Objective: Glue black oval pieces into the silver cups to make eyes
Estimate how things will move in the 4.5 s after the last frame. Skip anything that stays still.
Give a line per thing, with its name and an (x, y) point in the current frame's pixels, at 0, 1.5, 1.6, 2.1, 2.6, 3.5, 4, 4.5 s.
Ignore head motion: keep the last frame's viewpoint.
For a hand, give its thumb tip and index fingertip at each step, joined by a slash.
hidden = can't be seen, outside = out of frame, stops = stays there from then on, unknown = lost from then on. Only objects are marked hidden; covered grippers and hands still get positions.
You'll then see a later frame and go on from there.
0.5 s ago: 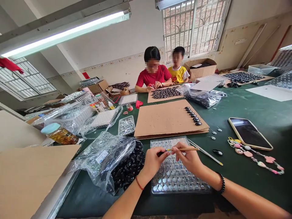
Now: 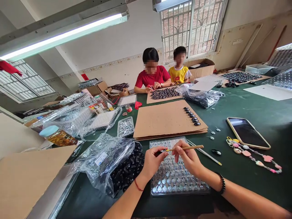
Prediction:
wooden pick-up stick: (186, 148) (182, 153) (184, 151) (186, 154) (185, 156) (179, 131) (186, 97) (186, 96)
black oval piece: (158, 153) (160, 154) (158, 151) (166, 154) (167, 155) (174, 139) (185, 104) (184, 106)
left hand: (168, 151)/(167, 149) (167, 150)/(167, 154) (164, 147)/(164, 151) (173, 159)/(172, 152) (173, 157)/(173, 152) (164, 155)/(164, 145) unknown
right hand: (177, 147)/(175, 153) (174, 151)/(174, 154) (176, 149)/(175, 152) (176, 154)/(175, 157) (176, 155)/(176, 158) (177, 137)/(175, 137) (187, 104)/(187, 103) (185, 100)/(185, 102)

